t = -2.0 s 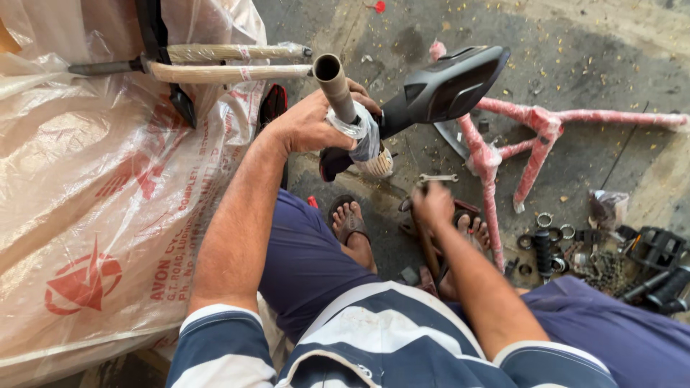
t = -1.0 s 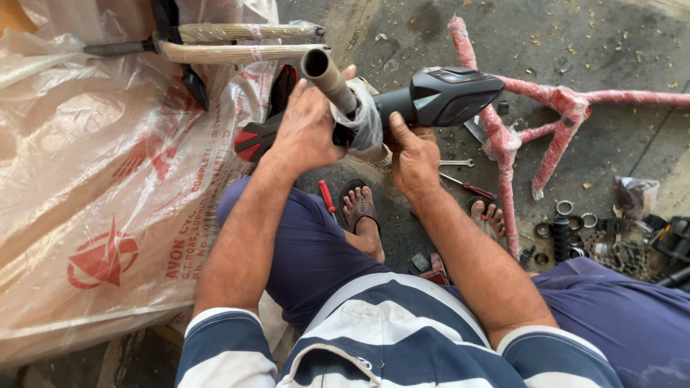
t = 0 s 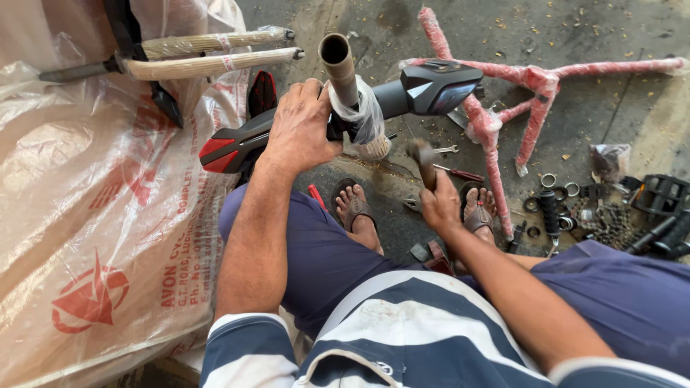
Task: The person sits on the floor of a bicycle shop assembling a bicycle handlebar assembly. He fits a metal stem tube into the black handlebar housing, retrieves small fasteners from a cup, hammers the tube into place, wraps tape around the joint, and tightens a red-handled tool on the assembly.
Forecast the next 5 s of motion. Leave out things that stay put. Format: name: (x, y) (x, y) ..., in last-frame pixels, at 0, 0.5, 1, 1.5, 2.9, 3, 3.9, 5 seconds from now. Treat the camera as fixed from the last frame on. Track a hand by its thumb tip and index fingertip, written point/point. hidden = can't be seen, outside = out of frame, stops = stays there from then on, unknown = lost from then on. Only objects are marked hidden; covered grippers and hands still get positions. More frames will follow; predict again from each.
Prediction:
wrapped bicycle fork with black and red mudguard: (358, 111) (360, 111) (363, 107) (372, 105) (366, 103) (365, 104) (357, 112) (373, 106)
wooden-handled hammer: (431, 181) (445, 165) (455, 159) (460, 165) (450, 171) (455, 167) (474, 161) (626, 92)
left hand: (332, 143)/(337, 86) (336, 144)/(338, 92) (346, 143)/(353, 71) (348, 138)/(358, 69) (345, 133)/(351, 86) (346, 135)/(348, 86) (348, 144)/(344, 84) (349, 144)/(352, 66)
right hand: (423, 186)/(429, 170) (427, 136)/(428, 103) (436, 132)/(442, 87) (439, 137)/(437, 94) (427, 140)/(428, 98) (431, 136)/(435, 94) (449, 128)/(452, 90) (643, 34)/(636, 13)

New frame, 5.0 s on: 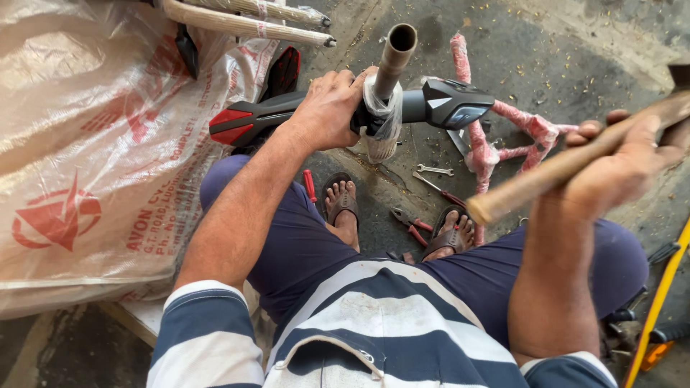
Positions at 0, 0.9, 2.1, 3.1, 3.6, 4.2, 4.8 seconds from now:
wrapped bicycle fork with black and red mudguard: (381, 108) (388, 83) (376, 74) (345, 122) (346, 58) (353, 75) (345, 90)
wooden-handled hammer: (593, 149) (400, 195) (378, 218) stops
left hand: (350, 137)/(372, 66) (350, 118)/(369, 51) (358, 99)/(351, 45) (324, 95)/(304, 101) (347, 79)/(328, 37) (353, 97)/(328, 58) (348, 107)/(317, 67)
right hand: (619, 106)/(618, 89) (382, 201)/(381, 167) (371, 99)/(397, 44) unknown

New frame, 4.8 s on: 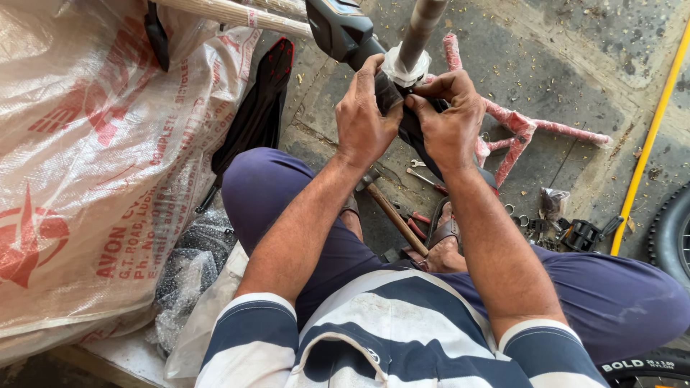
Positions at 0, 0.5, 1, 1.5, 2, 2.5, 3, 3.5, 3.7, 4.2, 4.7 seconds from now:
left hand: (402, 96)/(378, 52) (404, 98)/(379, 55) (404, 96)/(380, 52) (403, 95)/(379, 52) (405, 104)/(382, 53) (406, 99)/(390, 50) (403, 104)/(395, 63) (400, 107)/(394, 65) stops
right hand: (411, 98)/(427, 90) (409, 100)/(415, 89) (411, 99)/(415, 87) (411, 97)/(418, 86) (410, 97)/(418, 88) (410, 93)/(415, 83) (412, 97)/(419, 87) stops

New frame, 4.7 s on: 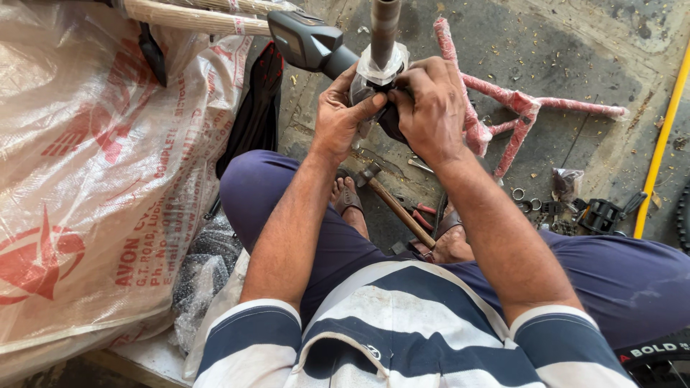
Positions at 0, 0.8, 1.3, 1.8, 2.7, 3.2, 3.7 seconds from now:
left hand: (382, 100)/(372, 61) (386, 102)/(367, 68) (383, 101)/(364, 70) (381, 100)/(362, 68) (383, 102)/(364, 73) (388, 104)/(368, 75) (389, 105)/(370, 77)
right hand: (395, 91)/(400, 83) (398, 94)/(402, 85) (397, 91)/(402, 83) (394, 91)/(399, 80) (403, 95)/(412, 94) (408, 88)/(413, 82) (403, 96)/(414, 86)

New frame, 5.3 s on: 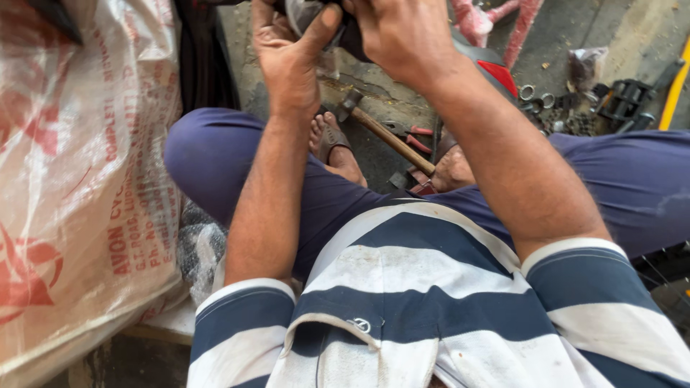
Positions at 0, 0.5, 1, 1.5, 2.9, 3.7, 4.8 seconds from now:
wrapped bicycle fork with black and red mudguard: (329, 16) outside outside outside outside outside outside
left hand: (330, 21)/outside (310, 17)/outside (324, 12)/outside outside outside (333, 8)/outside (332, 12)/outside

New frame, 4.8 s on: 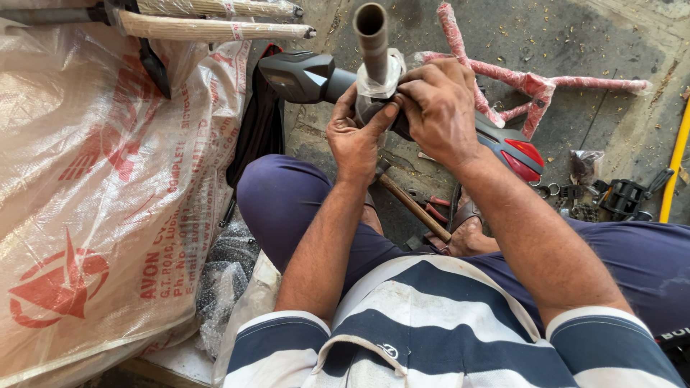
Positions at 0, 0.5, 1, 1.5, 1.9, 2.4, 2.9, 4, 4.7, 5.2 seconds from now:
wrapped bicycle fork with black and red mudguard: (378, 88) (377, 86) (378, 86) (379, 88) (363, 86) (385, 77) (401, 74) (409, 81) (401, 82) (402, 82)
small silver wrench: hidden hidden hidden hidden hidden hidden hidden hidden (413, 90) (454, 54)
left hand: (391, 110)/(368, 82) (390, 109)/(367, 81) (390, 109)/(366, 81) (389, 108)/(366, 82) (377, 112)/(354, 87) (400, 99)/(372, 77) (414, 94)/(389, 70) (419, 101)/(395, 74) (411, 104)/(388, 76) (412, 104)/(389, 75)
right hand: (400, 97)/(400, 87) (398, 94)/(401, 87) (400, 97)/(402, 86) (401, 99)/(402, 84) (408, 146)/(405, 134) (441, 141)/(442, 135) (420, 179)/(421, 174) (449, 29)/(450, 7) (427, 86)/(420, 82) (465, 17)/(464, 18)

